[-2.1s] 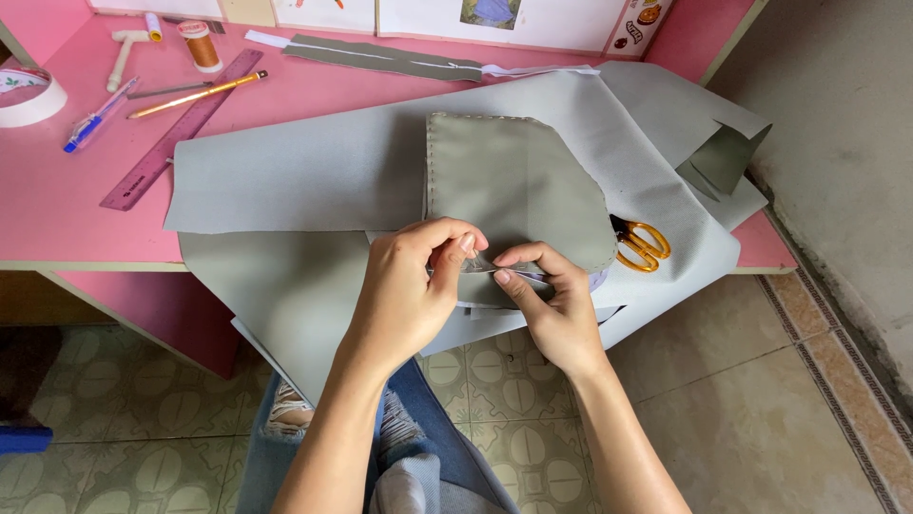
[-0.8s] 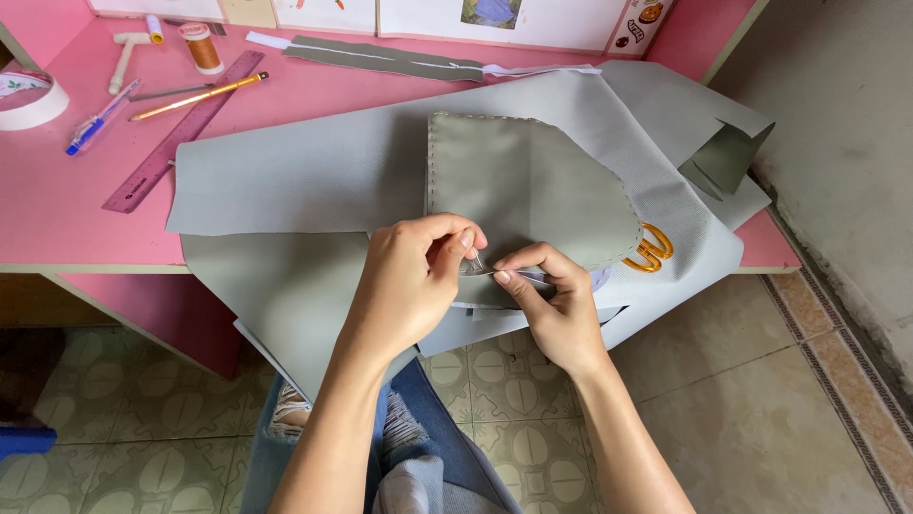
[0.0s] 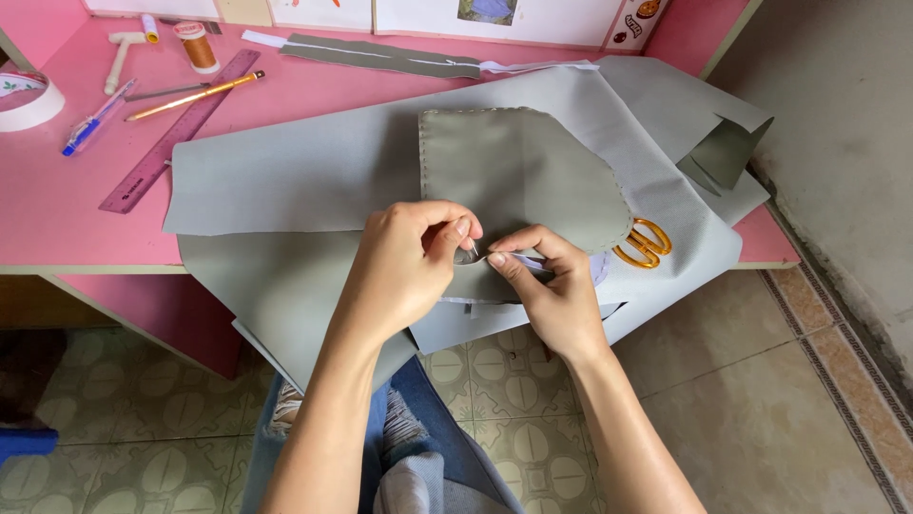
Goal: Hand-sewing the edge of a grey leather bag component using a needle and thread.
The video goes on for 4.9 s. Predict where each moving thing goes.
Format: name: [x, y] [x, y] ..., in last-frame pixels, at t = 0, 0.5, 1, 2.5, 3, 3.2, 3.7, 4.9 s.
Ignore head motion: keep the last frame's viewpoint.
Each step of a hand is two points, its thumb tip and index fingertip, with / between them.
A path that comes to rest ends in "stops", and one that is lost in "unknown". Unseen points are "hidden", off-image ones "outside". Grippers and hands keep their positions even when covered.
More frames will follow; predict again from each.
grey leather bag component: [514, 193] [520, 189] [518, 187] [499, 174] [499, 169] stops
sewing needle with thread: [472, 247] [485, 241] [492, 253] [496, 282] [480, 312] [480, 252] [472, 231] [469, 235]
left hand: [459, 222]/[475, 237] [475, 220]/[493, 221] [478, 234]/[491, 218] [494, 285]/[493, 292] [480, 306]/[486, 319] [475, 254]/[491, 244] [460, 243]/[448, 236] [454, 248]/[448, 253]
right hand: [492, 248]/[493, 247] [501, 236]/[499, 232] [505, 243]/[506, 239] [512, 223]/[514, 226] [510, 208]/[510, 210] [503, 220]/[502, 214] [490, 231]/[491, 209] [491, 232]/[489, 209]

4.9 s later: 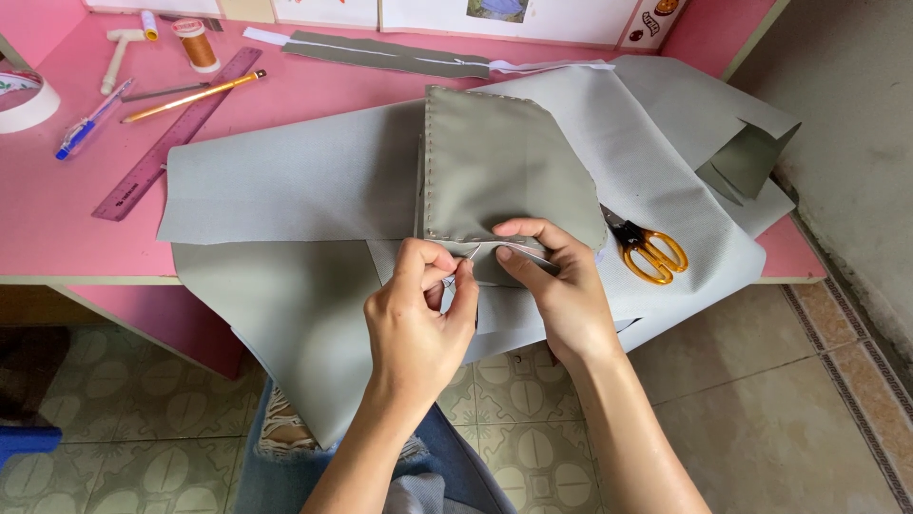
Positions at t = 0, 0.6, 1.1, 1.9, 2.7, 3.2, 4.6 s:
sewing needle with thread: [474, 254] [463, 257] [467, 257] [467, 258] [467, 262] [465, 261] [475, 278]
left hand: [458, 268]/[451, 274] [455, 266]/[445, 285] [456, 270]/[446, 289] [459, 270]/[449, 292] [459, 274]/[449, 286] [453, 271]/[446, 285] [479, 286]/[465, 277]

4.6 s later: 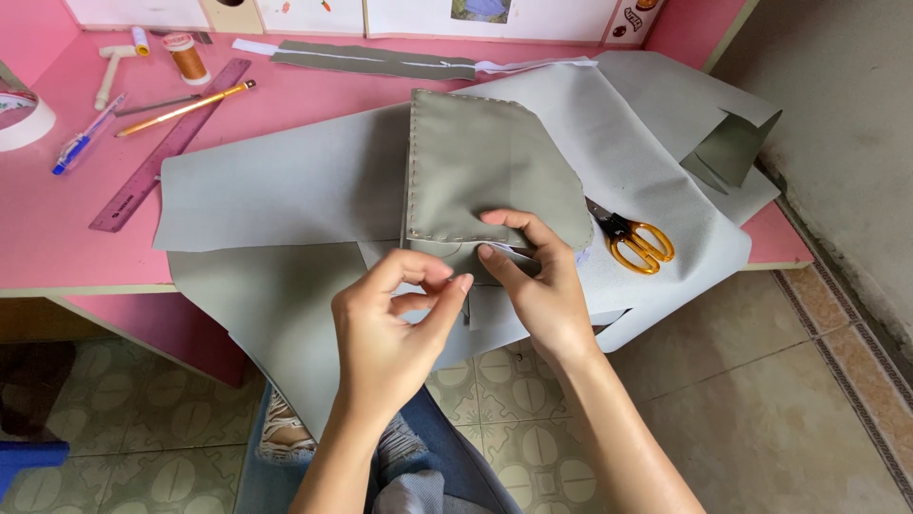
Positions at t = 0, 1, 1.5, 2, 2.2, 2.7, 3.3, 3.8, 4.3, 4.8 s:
sewing needle with thread: [459, 273] [537, 312] [486, 261] [461, 260] [462, 257] [467, 256] [468, 256] [473, 255] [477, 260] [472, 254]
left hand: [464, 281]/[450, 272] [474, 321]/[481, 288] [453, 254]/[446, 229] [444, 241]/[445, 233] [447, 242]/[450, 237] [449, 240]/[454, 234] [451, 238]/[456, 232] [454, 242]/[459, 234] [457, 256]/[474, 244] [445, 251]/[463, 244]
right hand: [485, 245]/[483, 213] [587, 279]/[566, 276] [481, 274]/[472, 281] [465, 275]/[445, 271] [467, 274]/[447, 270] [471, 274]/[451, 266] [472, 272]/[452, 265] [477, 268]/[456, 266] [492, 263]/[473, 262] [479, 267]/[468, 258]

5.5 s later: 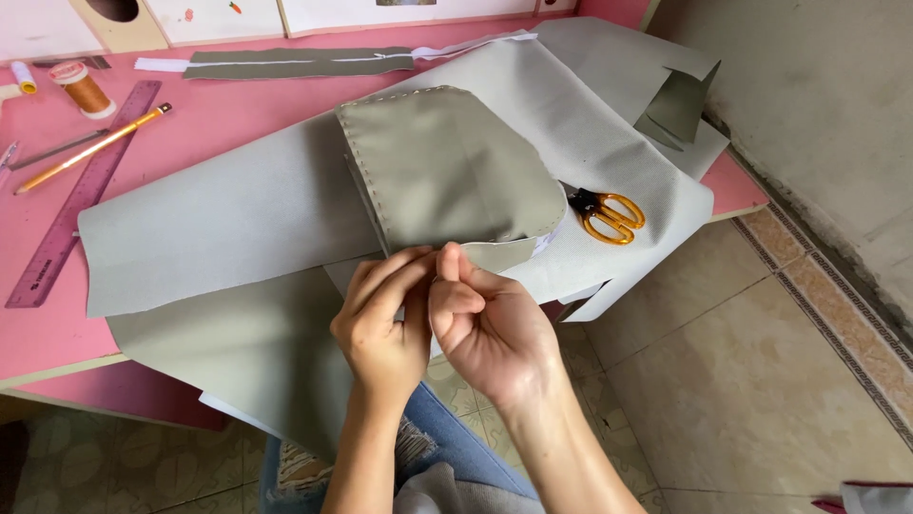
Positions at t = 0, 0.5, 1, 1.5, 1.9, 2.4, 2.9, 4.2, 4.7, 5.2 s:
grey leather bag component: [449, 177] [449, 180] [458, 190] [454, 185] [461, 192] [465, 191] [468, 191] [472, 186] [469, 183] [459, 180]
sewing needle with thread: hidden hidden hidden hidden hidden [443, 266] [431, 275] [433, 276] [426, 273] [424, 273]
left hand: [419, 257]/[439, 261] [411, 266]/[432, 263] [400, 266]/[411, 260] [368, 278]/[378, 268] [364, 282]/[377, 274] [374, 286]/[390, 280] [382, 282]/[396, 280] [408, 285]/[409, 270] [412, 278]/[416, 268] [403, 279]/[413, 278]
right hand: [457, 258]/[453, 256] [452, 261]/[438, 265] [528, 255]/[537, 229] [433, 263]/[424, 219] [428, 258]/[429, 225] [450, 262]/[439, 270] [462, 267]/[445, 268] [466, 265]/[448, 269] [450, 274]/[432, 275] [428, 261]/[429, 278]

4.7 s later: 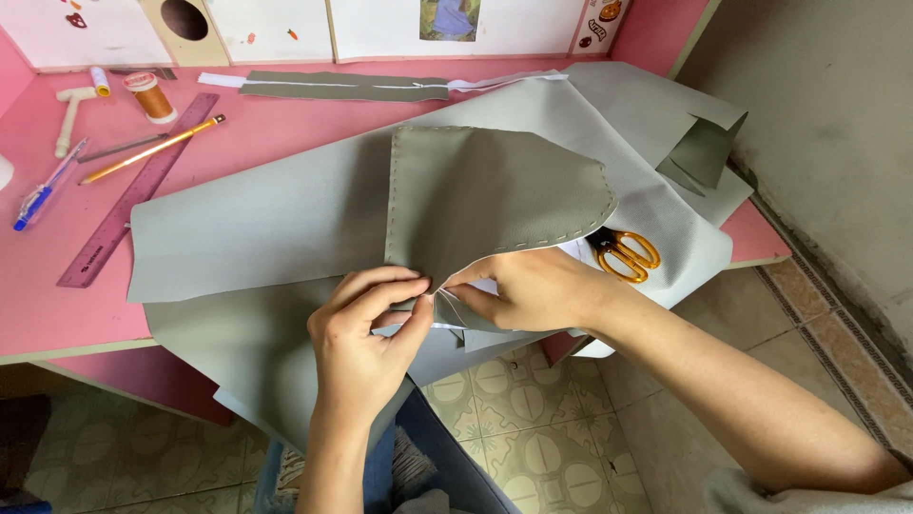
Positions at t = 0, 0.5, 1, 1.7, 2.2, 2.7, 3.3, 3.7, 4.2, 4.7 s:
grey leather bag component: [485, 208] [476, 205] [479, 214] [465, 210] [473, 225] [469, 228] [481, 233] [482, 221] [471, 217] [465, 220]
sewing needle with thread: [438, 290] [437, 289] [489, 255] [583, 195] [634, 199] [645, 206] [513, 310] [484, 300] [447, 288] [442, 297]
left hand: [424, 293]/[428, 283] [415, 293]/[424, 292] [404, 290]/[404, 285] [383, 281]/[380, 277] [414, 289]/[421, 289] [440, 297]/[437, 288] [410, 281]/[434, 290] [426, 300]/[427, 300] [414, 293]/[391, 291] [402, 295]/[404, 299]
right hand: [461, 293]/[444, 292] [441, 278]/[441, 294] [568, 248]/[558, 242] [589, 179]/[562, 199] [625, 217]/[607, 221] [640, 231]/[646, 238] [542, 313]/[524, 313] [515, 285]/[488, 280] [471, 284]/[459, 286] [458, 303]/[445, 291]

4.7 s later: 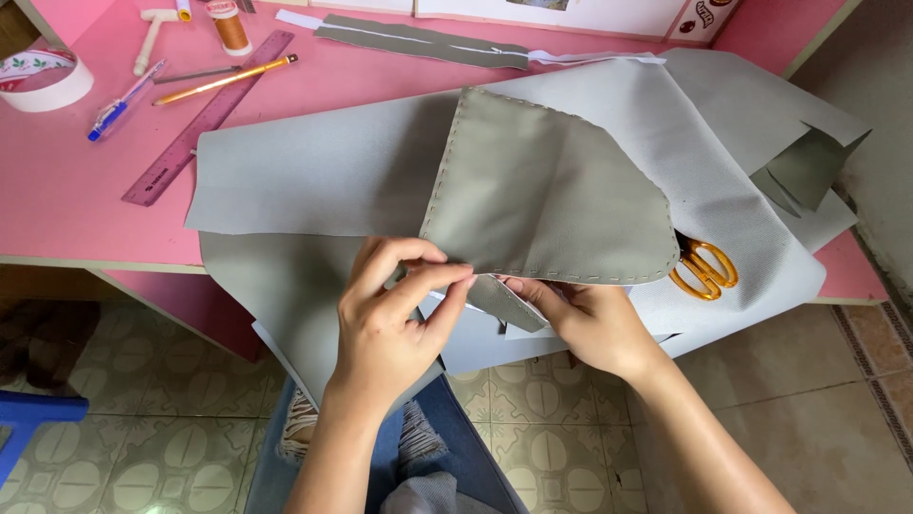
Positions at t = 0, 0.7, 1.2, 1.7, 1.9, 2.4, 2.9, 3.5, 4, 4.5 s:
grey leather bag component: [542, 200] [533, 201] [524, 202] [525, 206] [526, 205] [536, 211] [535, 213] [529, 207] [537, 217] [544, 214]
sewing needle with thread: [498, 278] [465, 259] [438, 249] [432, 248] [432, 249] [441, 241] [444, 246] [434, 247] [424, 247] [459, 251]
left hand: [464, 269]/[468, 273] [509, 307]/[423, 283] [409, 291]/[389, 264] [404, 292]/[395, 268] [413, 289]/[419, 267] [443, 278]/[429, 252] [451, 258]/[429, 242] [425, 251]/[429, 252] [414, 261]/[412, 257] [427, 245]/[453, 251]
right hand: [514, 287]/[501, 273] [482, 264]/[473, 285] [447, 247]/[444, 263] [443, 250]/[439, 251] [454, 257]/[439, 255] [458, 234]/[447, 244] [495, 281]/[483, 249] [514, 285]/[516, 246] [477, 335]/[483, 293] [535, 286]/[543, 263]

